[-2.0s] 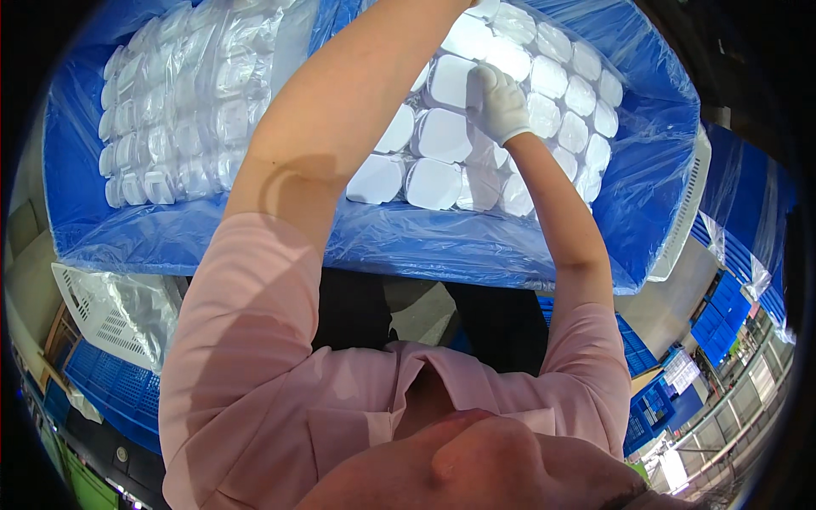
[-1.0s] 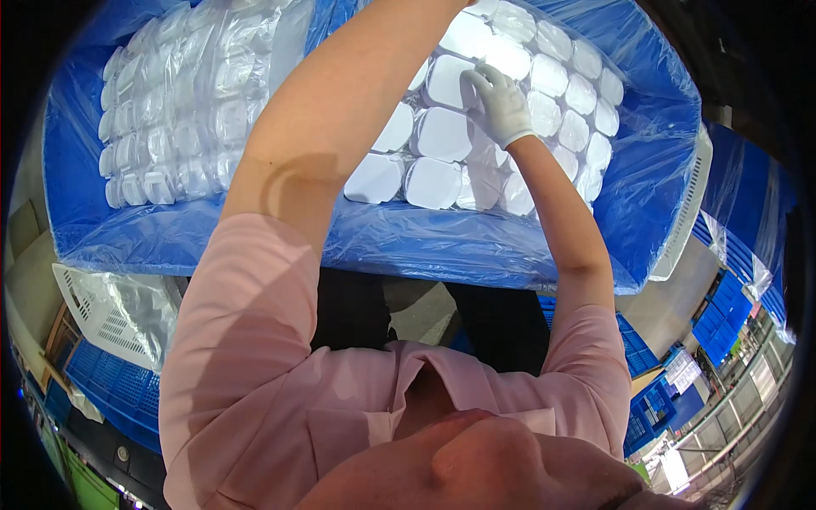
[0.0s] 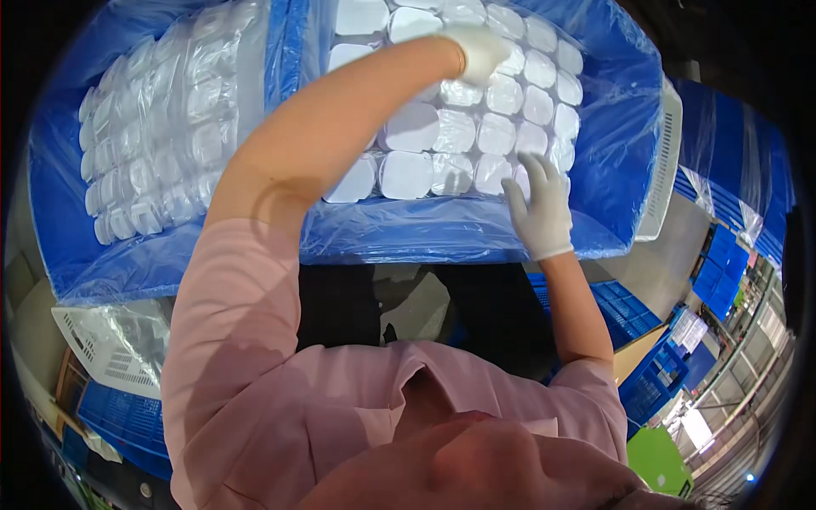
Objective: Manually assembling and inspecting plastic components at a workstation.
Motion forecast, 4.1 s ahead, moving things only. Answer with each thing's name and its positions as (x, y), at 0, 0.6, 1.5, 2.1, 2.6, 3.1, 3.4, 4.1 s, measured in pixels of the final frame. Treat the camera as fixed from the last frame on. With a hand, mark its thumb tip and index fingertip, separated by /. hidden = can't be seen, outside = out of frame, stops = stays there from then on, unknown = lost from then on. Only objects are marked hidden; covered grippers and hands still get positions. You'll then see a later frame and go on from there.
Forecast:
left hand: (482, 76)/(487, 61) (426, 139)/(440, 128) (438, 179)/(440, 175) (457, 239)/(445, 205) (388, 223)/(391, 185) (335, 219)/(344, 173) (342, 212)/(345, 176) (344, 200)/(358, 166)
right hand: (508, 185)/(519, 158) (501, 141)/(500, 139) (494, 134)/(492, 131) (490, 308)/(495, 301) (408, 380)/(415, 370) (415, 391)/(421, 383) (410, 403)/(415, 395) (390, 401)/(392, 396)

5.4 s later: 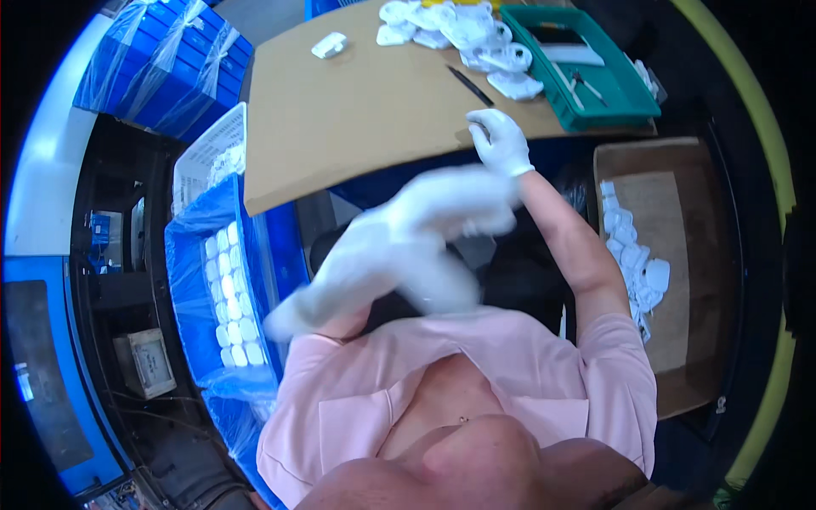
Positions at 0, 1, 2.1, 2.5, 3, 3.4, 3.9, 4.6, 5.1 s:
black trimming knife: (469, 85) (469, 85) (465, 101) (442, 111) (416, 124) (416, 126) (417, 125) (432, 125) hidden
white plastic hinged part: (329, 45) (329, 45) (397, 83) (391, 109) (400, 110) (395, 113) (389, 112) (385, 110) (354, 114)
left hand: (356, 238)/(485, 205) (439, 120)/(430, 115) (405, 98)/(396, 78) (397, 119)/(358, 98) (400, 132)/(375, 98) (403, 133)/(375, 105) (405, 132)/(371, 108) (400, 128)/(366, 106) (359, 120)/(322, 104)
right hand: (473, 128)/(471, 119) (448, 50)/(442, 44) (409, 69)/(405, 73) (414, 92)/(408, 87) (403, 125)/(388, 112) (399, 129)/(387, 118) (399, 128)/(392, 121) (401, 125)/(394, 113) (470, 116)/(473, 106)

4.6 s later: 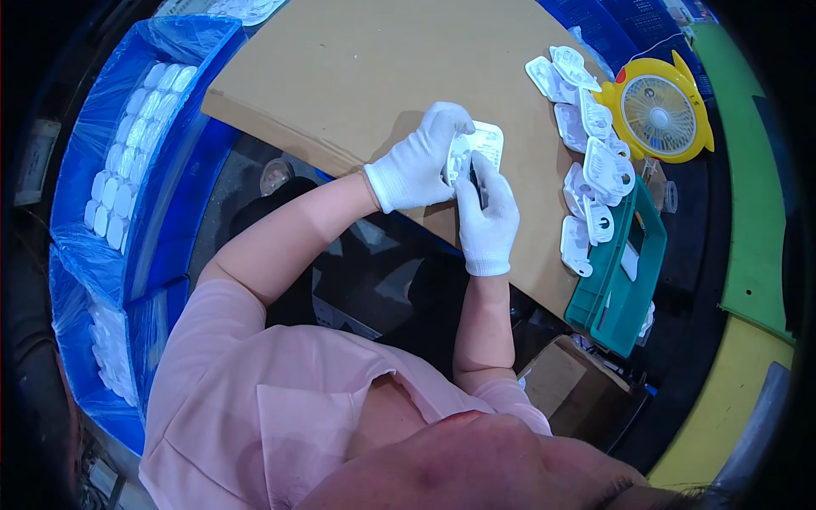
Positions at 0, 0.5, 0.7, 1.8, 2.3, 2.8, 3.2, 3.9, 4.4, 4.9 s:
black trimming knife: (478, 186) hidden hidden hidden hidden hidden (491, 201) stops
white plastic hinged part: (474, 149) (439, 109) (444, 106) (435, 102) stops
white plastic hinged part: (575, 246) (575, 246) (574, 242) (493, 149) (498, 164) (494, 179) (495, 169) stops
left hand: (463, 179)/(467, 126) (436, 120)/(429, 65) (437, 129)/(458, 110) (490, 172)/(491, 113) (485, 178)/(507, 139) (490, 187)/(512, 133) (480, 188)/(503, 127) (475, 189)/(500, 131) stops
right hand: (469, 179)/(475, 156) (525, 233)/(535, 226) (569, 273)/(582, 259) (520, 188)/(509, 166) (484, 190)/(487, 166) (496, 184)/(496, 159) (486, 185)/(487, 165) stops

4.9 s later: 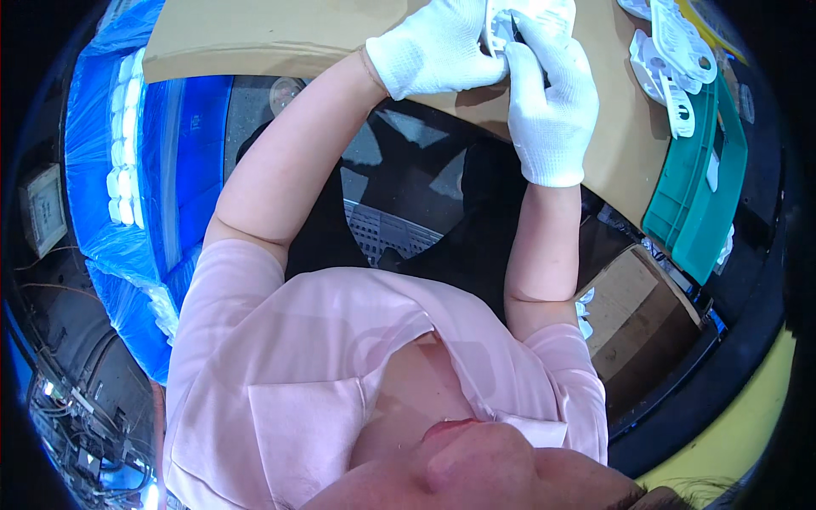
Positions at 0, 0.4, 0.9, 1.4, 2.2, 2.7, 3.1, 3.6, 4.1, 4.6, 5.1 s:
black trimming knife: (537, 65) (537, 68) (530, 63) (527, 57) (531, 74) (578, 101) (545, 99) (533, 104) (524, 114) (528, 124) (532, 129)
white plastic hinged part: outside outside outside outside outside outside (472, 32) (479, 38) (481, 42) (491, 46) (504, 51)
white plastic hinged part: (528, 22) (527, 18) (528, 13) (528, 17) (542, 26) (557, 34) (538, 10) (520, 5) stops
left hand: (501, 50)/outside (504, 51)/outside (498, 50)/outside (498, 57)/outside (516, 74)/outside outside (446, 17)/outside (455, 32)/outside (465, 34)/outside (464, 32)/outside (481, 38)/outside
right hand: (524, 49)/(518, 17) (516, 46)/(515, 20) (519, 44)/(519, 19) (508, 50)/(505, 19) (475, 64)/(517, 34) (586, 52)/(580, 45) (591, 49)/(586, 38) (576, 41)/(570, 31) (569, 49)/(562, 41) (576, 61)/(567, 56) (571, 57)/(554, 55)

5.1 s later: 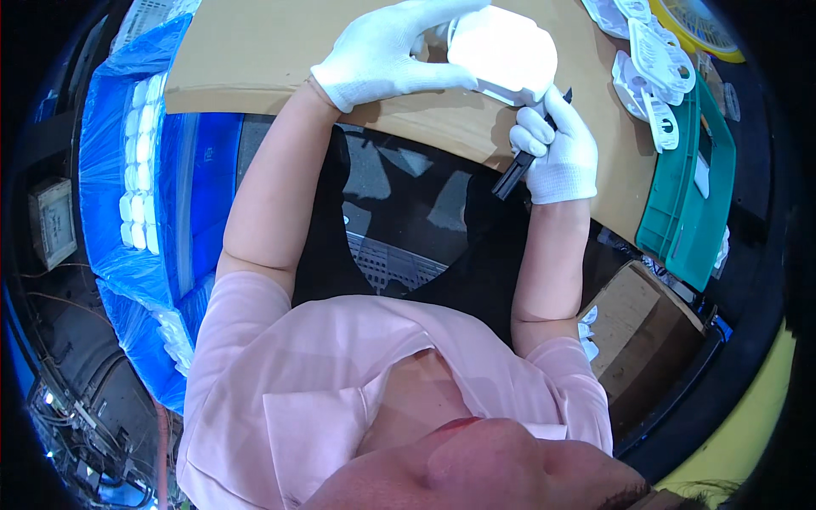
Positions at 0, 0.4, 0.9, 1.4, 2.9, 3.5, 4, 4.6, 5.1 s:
black trimming knife: (524, 159) (552, 140) (559, 115) (542, 108) (569, 114) (493, 92) stops
white plastic hinged part: (495, 89) (495, 87) (497, 88) (465, 54) outside stops
white plastic hinged part: (502, 48) (503, 48) (499, 49) (467, 22) outside stops
white plastic hinged part: (662, 122) (662, 122) (662, 122) (662, 122) (449, 57) (479, 53) (485, 55) stops
left hand: (473, 80)/(476, 7) (475, 71)/(486, 25) (478, 82)/(488, 24) (444, 48)/(432, 7) (465, 87)/(466, 2) (484, 100)/(467, 13) (487, 95)/(488, 21) stops
right hand: (556, 88)/(541, 88) (558, 93)/(538, 84) (539, 92)/(543, 66) (533, 72)/(533, 53) (554, 95)/(562, 66) (498, 106)/(499, 69) (490, 97)/(487, 68) (494, 97)/(484, 67) (492, 96)/(479, 65)

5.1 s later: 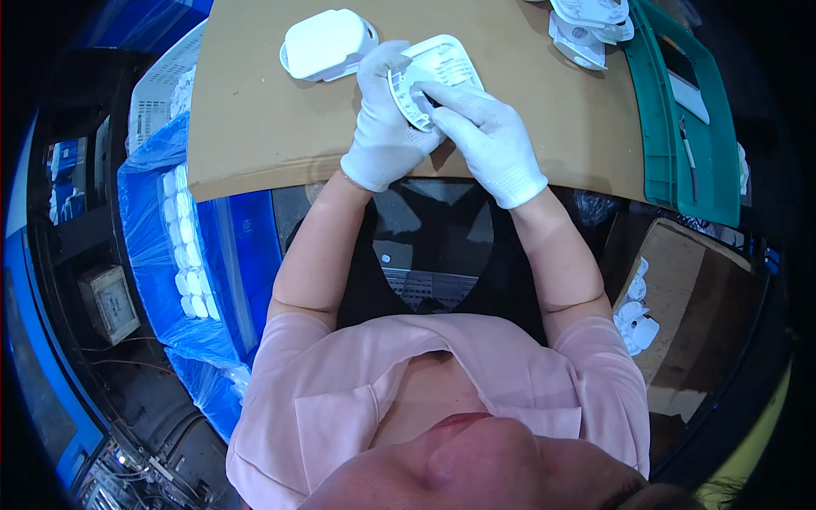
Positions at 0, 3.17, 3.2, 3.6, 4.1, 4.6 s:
black trimming knife: (439, 107) hidden hidden (527, 99) (615, 34) (500, 55)
white plastic hinged part: (433, 78) (318, 40) stops
white plastic hinged part: (590, 10) (590, 10) (590, 10) (590, 10) (570, 21) (438, 97)
left hand: (449, 117)/(406, 53) (330, 61)/(271, 31) (330, 61)/(270, 31) (306, 53)/(231, 49) (486, 96)/(473, 59) (458, 89)/(463, 28)

